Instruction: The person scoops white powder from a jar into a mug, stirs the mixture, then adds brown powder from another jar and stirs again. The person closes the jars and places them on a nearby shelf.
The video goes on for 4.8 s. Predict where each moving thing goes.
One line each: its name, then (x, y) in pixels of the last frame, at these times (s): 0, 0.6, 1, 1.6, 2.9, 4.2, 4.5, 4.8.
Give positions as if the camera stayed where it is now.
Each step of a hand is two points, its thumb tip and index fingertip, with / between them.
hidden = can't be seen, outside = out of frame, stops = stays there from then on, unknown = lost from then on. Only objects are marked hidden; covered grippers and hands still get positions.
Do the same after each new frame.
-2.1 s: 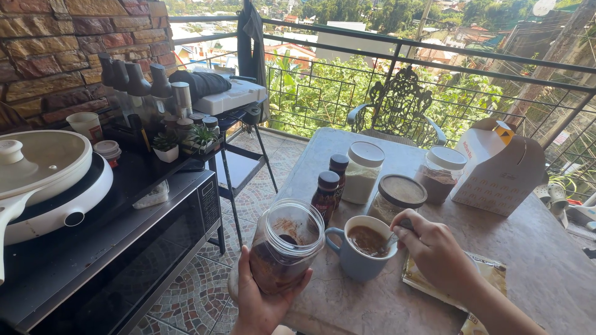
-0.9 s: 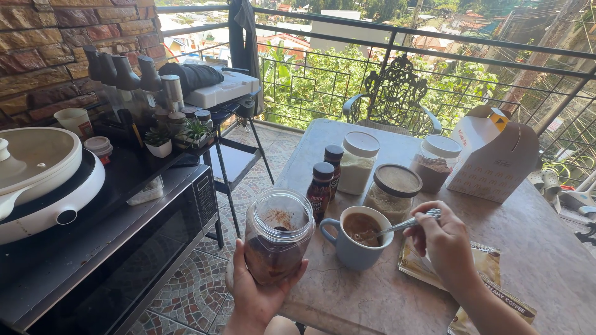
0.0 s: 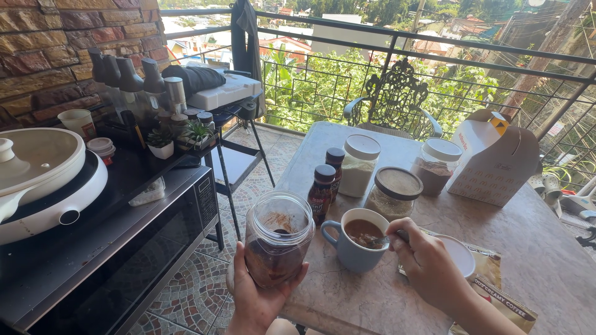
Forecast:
metal spoon: (387, 239) (385, 236) (396, 231) (381, 230) (379, 230) (393, 238) (408, 229) (403, 227)
right hand: (393, 240)/(390, 232) (395, 235)/(393, 230) (418, 228)/(409, 221) (395, 235)/(386, 222) (391, 230)/(384, 221) (404, 230)/(402, 233) (439, 220)/(431, 220) (436, 220)/(428, 218)

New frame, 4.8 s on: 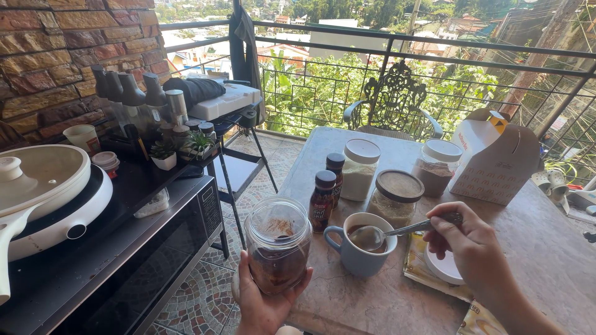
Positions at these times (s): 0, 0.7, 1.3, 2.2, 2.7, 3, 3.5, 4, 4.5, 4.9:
metal spoon: (405, 230) (395, 238) (409, 230) (420, 209) (389, 239) (390, 233) (406, 226) (420, 213) (424, 203) (398, 233)
right hand: (438, 222)/(430, 220) (413, 235)/(409, 230) (450, 220)/(441, 220) (468, 199)/(459, 197) (401, 240)/(398, 231) (409, 227)/(404, 223) (447, 214)/(438, 215) (467, 200)/(459, 199) (477, 188)/(470, 186) (427, 226)/(420, 222)

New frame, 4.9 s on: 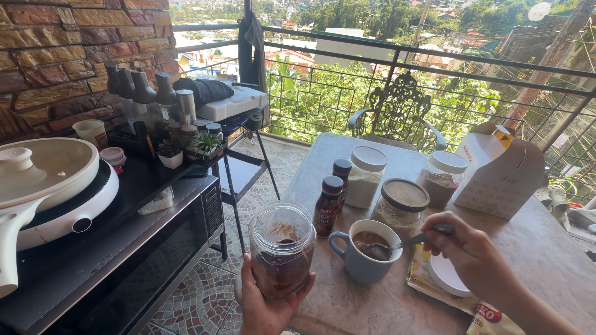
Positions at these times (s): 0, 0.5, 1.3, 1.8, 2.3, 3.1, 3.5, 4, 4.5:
clear glass jar of brown powder: (281, 252) (281, 253) (282, 252) (287, 258) (291, 302) (292, 267) (295, 271) (297, 278) (260, 266)
metal spoon: (408, 242) (393, 242) (398, 235) stops
white jar lid: (451, 275) (451, 275) (451, 275) (467, 232) (312, 295) (316, 277) (304, 285) (295, 287) (263, 265)
left hand: (245, 258)/(273, 253) (245, 259)/(272, 254) (247, 258)/(278, 255) (249, 259)/(280, 255) (261, 268)/(294, 270) (245, 261)/(271, 262) (242, 260)/(271, 262) (242, 268)/(285, 270) (201, 272)/(239, 259)
right hand: (432, 237)/(425, 232) (406, 242)/(401, 235) (434, 225)/(429, 219) (433, 213)/(448, 184) (304, 309)/(265, 252) (311, 265)/(298, 213) (327, 292)/(290, 221) (315, 299)/(279, 230) (287, 295)/(250, 223)

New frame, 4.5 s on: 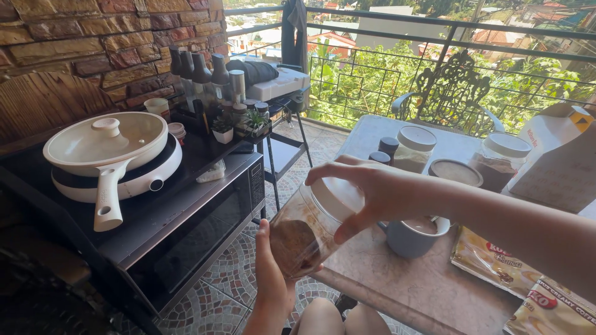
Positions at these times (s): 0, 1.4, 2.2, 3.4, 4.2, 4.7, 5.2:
clear glass jar of brown powder: (309, 226) (243, 247) (260, 285) (275, 181) (274, 200) (277, 193) (261, 182)
white jar lid: (338, 197) (259, 204) (259, 246) (281, 128) (298, 163) (298, 156) (258, 122)
left hand: (260, 224)/(289, 220) (244, 282)/(203, 244) (218, 302)/(261, 260) (277, 210)/(244, 180) (280, 234)/(235, 200) (288, 230)/(243, 193) (257, 219)/(227, 181)
right hand: (342, 243)/(307, 182) (259, 223)/(234, 186) (293, 277)/(231, 243) (264, 126)/(255, 110) (283, 143)/(279, 139) (279, 138)/(271, 136) (263, 142)/(246, 96)

